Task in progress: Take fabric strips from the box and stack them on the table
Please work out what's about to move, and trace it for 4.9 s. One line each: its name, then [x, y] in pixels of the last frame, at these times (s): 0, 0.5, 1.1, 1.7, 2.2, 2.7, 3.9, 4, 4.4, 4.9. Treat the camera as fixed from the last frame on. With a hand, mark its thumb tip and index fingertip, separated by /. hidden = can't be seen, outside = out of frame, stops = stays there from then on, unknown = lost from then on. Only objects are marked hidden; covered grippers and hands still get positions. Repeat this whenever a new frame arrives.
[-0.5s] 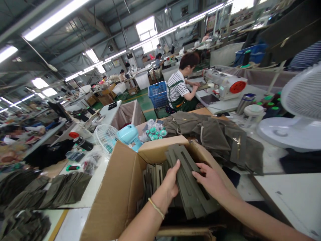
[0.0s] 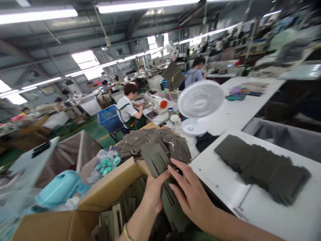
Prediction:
bundle of dark olive fabric strips: [166, 184] [249, 204] [256, 217] [248, 215] stops
left hand: [172, 171]/[170, 165] [260, 195]/[249, 189] [259, 200]/[249, 201] [252, 204]/[238, 199] [251, 202]/[239, 200] stops
right hand: [176, 184]/[169, 167] [254, 201]/[244, 186] [260, 210]/[248, 204] [255, 210]/[245, 208] [259, 215]/[247, 208] [255, 215]/[248, 209] [264, 219]/[247, 209] [261, 219]/[247, 212] [256, 219]/[247, 210] [263, 223]/[246, 211]

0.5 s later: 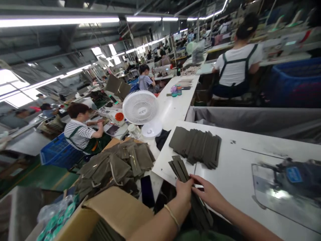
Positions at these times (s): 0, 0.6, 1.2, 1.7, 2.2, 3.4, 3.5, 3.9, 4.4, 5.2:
bundle of dark olive fabric strips: [191, 191] [201, 195] [198, 197] stops
left hand: [194, 179]/[189, 177] [199, 180]/[196, 183] [197, 185]/[190, 186] [195, 184]/[191, 186] [195, 185]/[190, 187] [195, 185]/[189, 185] [195, 185]/[190, 185] [195, 185]/[190, 186] [195, 185]/[190, 186] [191, 184]/[191, 188]
right hand: [192, 187]/[187, 175] [202, 188]/[197, 186] [199, 189]/[196, 191] [202, 193]/[196, 190] [201, 194]/[197, 190] [207, 193]/[197, 190] [205, 194]/[198, 193] [203, 196]/[198, 191] [208, 197]/[198, 192] [206, 193]/[196, 187]

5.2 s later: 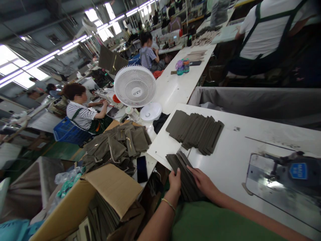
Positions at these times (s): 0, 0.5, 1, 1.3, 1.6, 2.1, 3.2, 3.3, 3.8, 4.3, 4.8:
bundle of dark olive fabric strips: [185, 177] [185, 176] [185, 176] [185, 176] [185, 176] [186, 176] [185, 176] [185, 176] [187, 175] [185, 172] [188, 167]
left hand: [180, 167]/[181, 170] [179, 167]/[181, 170] [180, 167]/[180, 171] [180, 167]/[181, 171] [178, 167]/[181, 171] [179, 167]/[181, 172] [180, 167]/[182, 174] [180, 166]/[182, 173] [177, 163]/[183, 168] [173, 161]/[184, 163] [187, 162]/[190, 162]
right hand: [194, 175]/[186, 169] [187, 181]/[187, 173] [192, 176]/[187, 173] [195, 177]/[186, 170] [188, 179]/[187, 173] [192, 176]/[187, 173] [190, 177]/[186, 174] [191, 176]/[186, 174] [191, 176]/[188, 176] [186, 181]/[186, 177] [194, 174]/[190, 173]

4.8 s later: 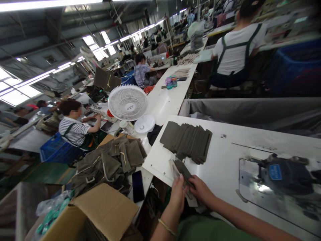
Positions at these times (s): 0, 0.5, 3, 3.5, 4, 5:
bundle of dark olive fabric strips: [185, 179] [228, 150] hidden hidden hidden hidden
left hand: [182, 174]/[185, 174] [189, 174]/[191, 170] outside outside outside outside
right hand: [191, 187]/[188, 186] [223, 157]/[225, 149] unknown

